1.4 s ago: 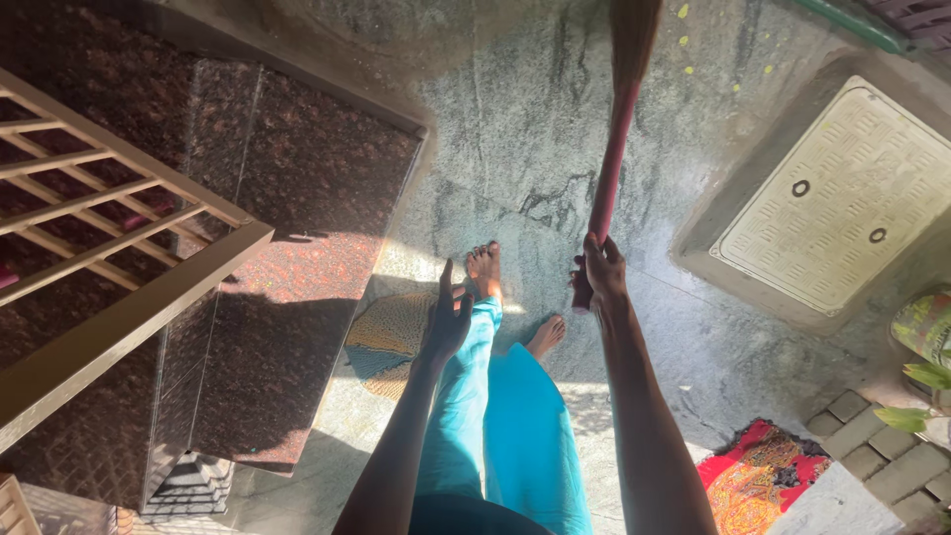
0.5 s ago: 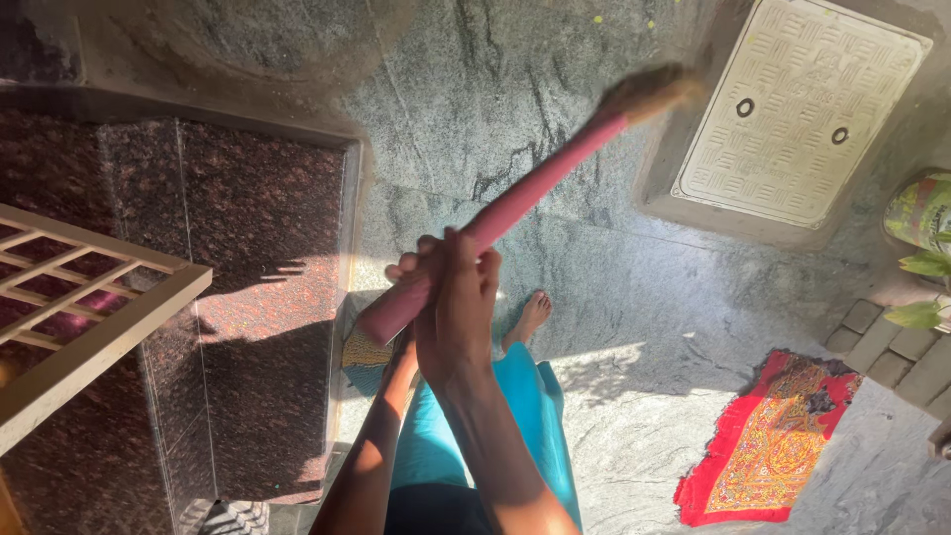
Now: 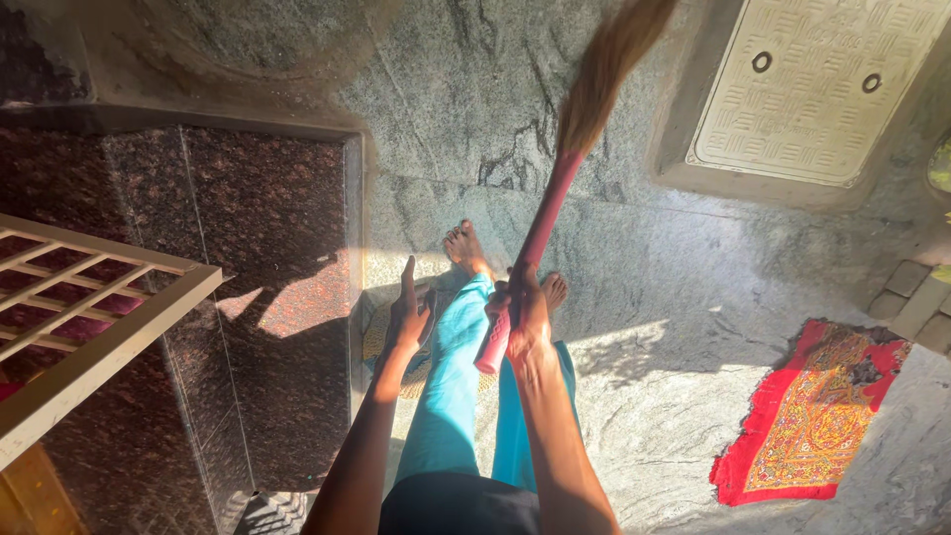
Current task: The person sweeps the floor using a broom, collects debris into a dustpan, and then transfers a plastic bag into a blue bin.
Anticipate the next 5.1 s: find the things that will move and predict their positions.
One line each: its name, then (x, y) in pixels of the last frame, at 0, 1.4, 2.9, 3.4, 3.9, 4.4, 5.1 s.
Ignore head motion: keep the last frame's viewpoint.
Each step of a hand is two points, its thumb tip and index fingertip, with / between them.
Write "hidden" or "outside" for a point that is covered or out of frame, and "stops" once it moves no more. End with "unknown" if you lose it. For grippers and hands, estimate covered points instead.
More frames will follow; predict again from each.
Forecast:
grass broom with pink handle: (569, 160) (630, 414) (704, 352) (723, 318) (824, 200) (785, 296) (876, 154)
left hand: (431, 292)/(406, 256) (456, 349)/(444, 309) (490, 373)/(493, 342) (517, 313)/(518, 293) (548, 292)/(545, 269) (589, 261)/(592, 226) (697, 265)/(698, 226)
right hand: (531, 260)/(515, 272) (577, 444)/(565, 454) (601, 459)/(601, 450) (643, 395)/(635, 392) (706, 314)/(699, 310) (715, 327)/(696, 329) (790, 253)/(772, 253)

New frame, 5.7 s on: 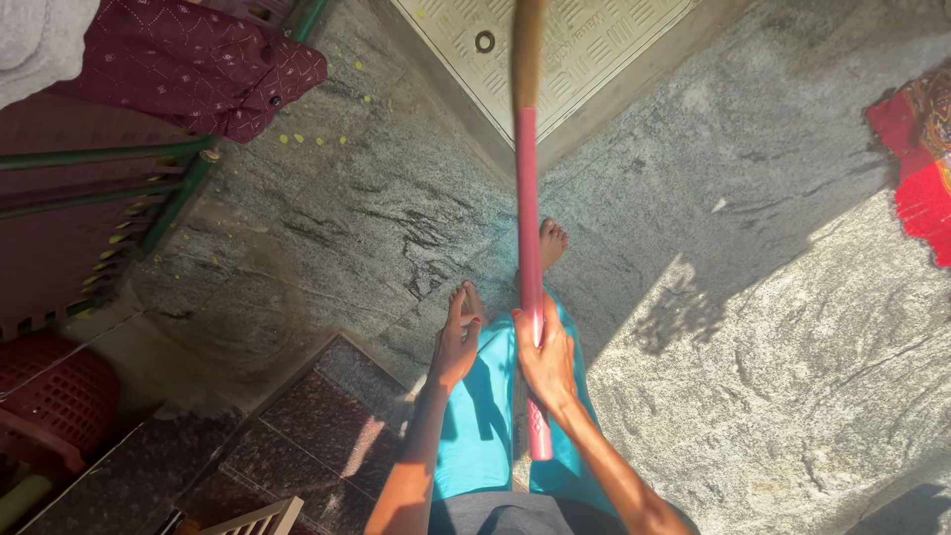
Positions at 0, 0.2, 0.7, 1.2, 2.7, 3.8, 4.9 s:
grass broom with pink handle: (526, 122) (446, 157) outside outside outside outside outside
left hand: (478, 320)/(462, 285) (474, 318)/(456, 284) (478, 278)/(459, 244) (448, 250)/(432, 218) (425, 201)/(412, 173) (433, 175)/(419, 146) (447, 175)/(435, 150)
right hand: (519, 311)/(538, 286) (520, 284)/(526, 270) (557, 56)/(554, 76) (482, 95)/(492, 99) outside outside outside

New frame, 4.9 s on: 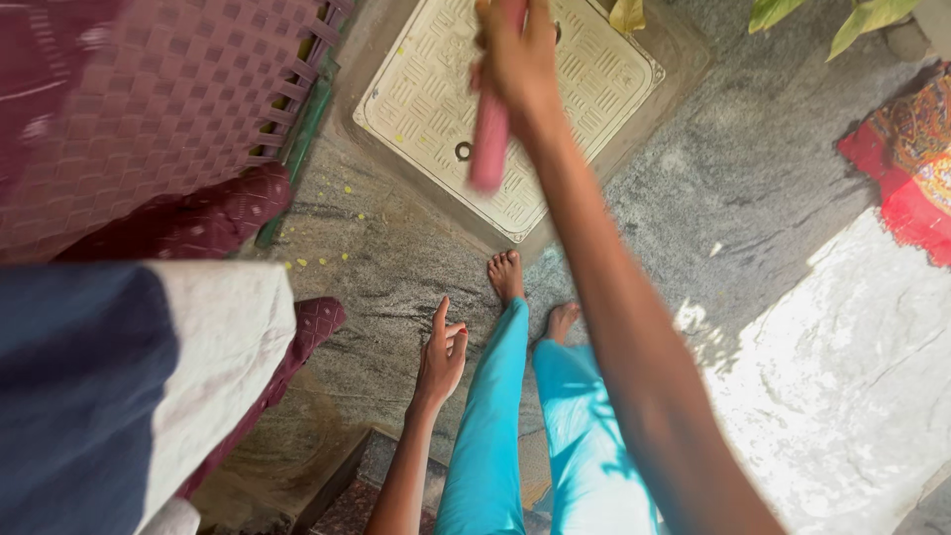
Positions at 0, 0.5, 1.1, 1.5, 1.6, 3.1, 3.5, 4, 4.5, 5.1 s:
grass broom with pink handle: (508, 18) (585, 31) outside (651, 138) (676, 159) (650, 130) (720, 273) (881, 158) (930, 113) (842, 120)
yellow fallen leaf: (627, 13) (631, 8) (702, 42) (735, 73) (794, 107) (863, 200) stops
left hand: (461, 331)/(442, 302) (446, 342)/(426, 313) (471, 353)/(457, 322) (455, 366)/(436, 332) (455, 363)/(437, 329) (479, 364)/(466, 324) (485, 367)/(474, 327) (527, 356)/(516, 314) (590, 351)/(573, 309) (575, 353)/(560, 309)
right hand: outside/(503, 1) (540, 112)/(529, 136) (457, 170)/(459, 164) (603, 189)/(596, 199) (583, 218)/(581, 225) (625, 264)/(649, 240) (664, 385)/(660, 371) (754, 340)/(764, 312) (861, 205)/(832, 212) (764, 238)/(753, 229)

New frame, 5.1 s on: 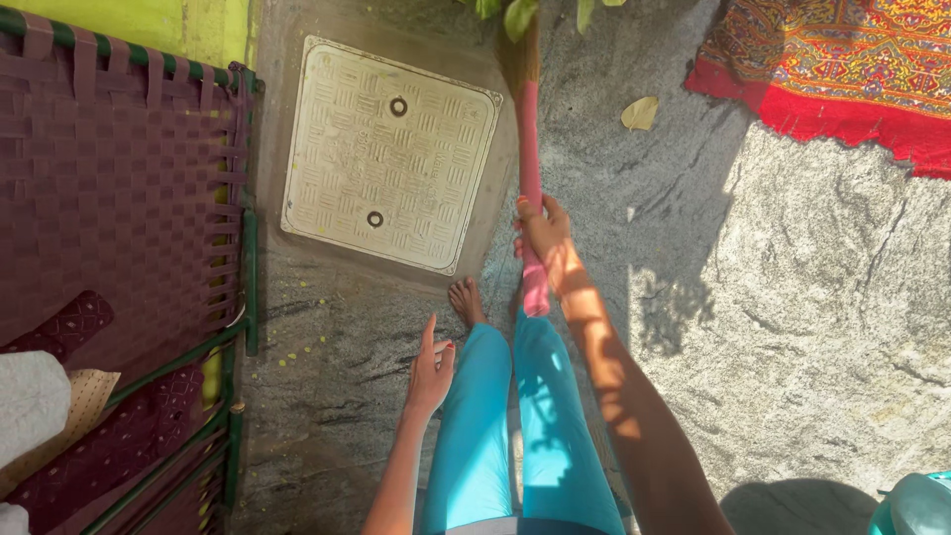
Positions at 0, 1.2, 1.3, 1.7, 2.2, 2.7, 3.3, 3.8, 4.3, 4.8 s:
grass broom with pink handle: (528, 95) (556, 141) (558, 124) (596, 18) outside outside outside (549, 148) (548, 154) (593, 157)
left hand: (449, 345)/(430, 314) (414, 370)/(397, 341) (414, 368)/(396, 339) (442, 334)/(424, 304) (467, 314)/(444, 289) (474, 306)/(452, 279) (442, 348)/(421, 320) (436, 352)/(416, 322) (425, 367)/(405, 335) (418, 367)/(400, 336)
right hand: (519, 201)/(529, 196) (525, 304)/(537, 298) (532, 286)/(544, 272) (557, 177)/(567, 169) outside/(608, 13) (580, 147)/(555, 166) (609, 95)/(594, 107) (537, 296)/(518, 297) (513, 256)/(518, 253) (543, 269)/(542, 270)

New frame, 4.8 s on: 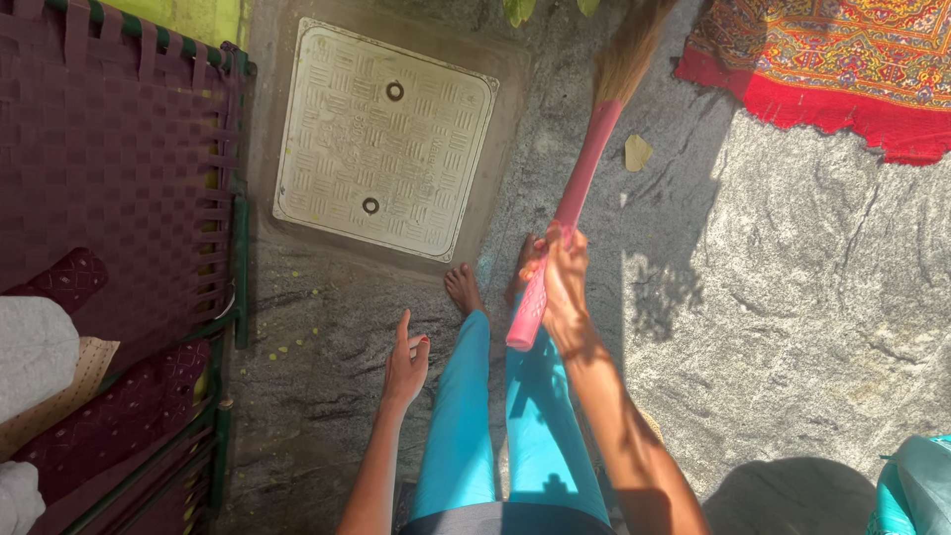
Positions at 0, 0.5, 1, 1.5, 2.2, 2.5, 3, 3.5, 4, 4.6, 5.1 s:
grass broom with pink handle: (605, 116) (560, 180) (580, 236) (577, 246) (755, 340) (642, 342) (654, 362) (706, 373) (624, 415) (746, 392) (667, 315)
left hand: (424, 341)/(404, 312) (431, 345)/(412, 313) (429, 334)/(414, 301) (470, 341)/(462, 305) (536, 380)/(530, 341) (546, 392)/(546, 353) (559, 400)/(558, 359) (554, 407)/(557, 368) (580, 414)/(582, 376) (580, 374)/(582, 337) (623, 314)/(628, 277)
right hand: (555, 229)/(553, 233) (484, 312)/(492, 307) (550, 331)/(550, 334) (521, 398)/(540, 389) (685, 421)/(682, 421) (608, 485)/(627, 477) (628, 445)/(629, 431) (654, 504)/(675, 474) (604, 516)/(611, 495) (687, 522)/(717, 494) (638, 403)/(644, 390)

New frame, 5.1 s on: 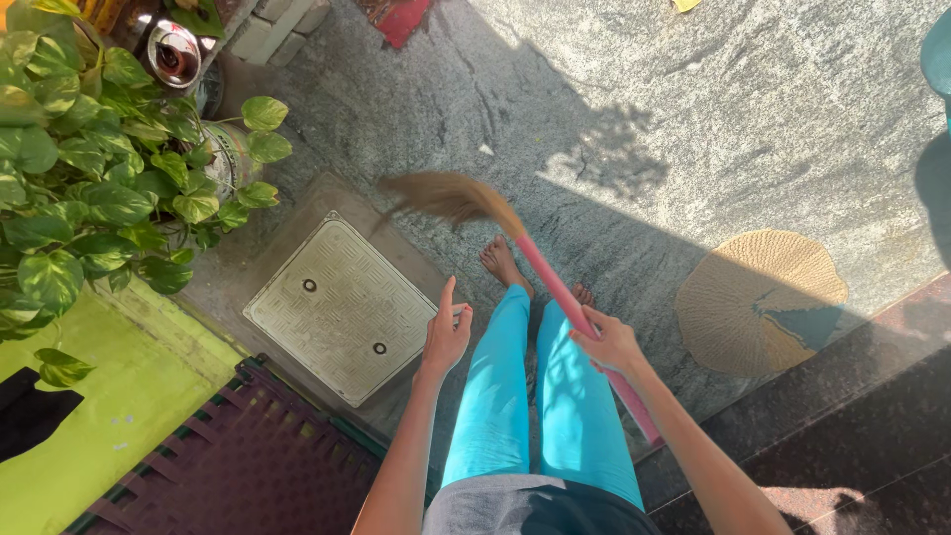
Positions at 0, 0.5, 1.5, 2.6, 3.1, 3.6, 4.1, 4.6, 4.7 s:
grass broom with pink handle: (526, 245) (573, 129) outside outside (734, 277) (650, 29) outside outside outside
left hand: (467, 309)/(449, 277) (447, 307)/(430, 278) (473, 252)/(448, 219) (534, 175)/(520, 132) (536, 132)/(538, 81) (493, 38)/outside (505, 34)/outside (468, 3)/outside outside
right hand: (571, 336)/(584, 307) (596, 300)/(623, 253) (692, 145)/(720, 112) (804, 156)/(843, 112) (678, 368)/(664, 371) (579, 92)/(579, 107) (629, 52)/(621, 70) outside outside

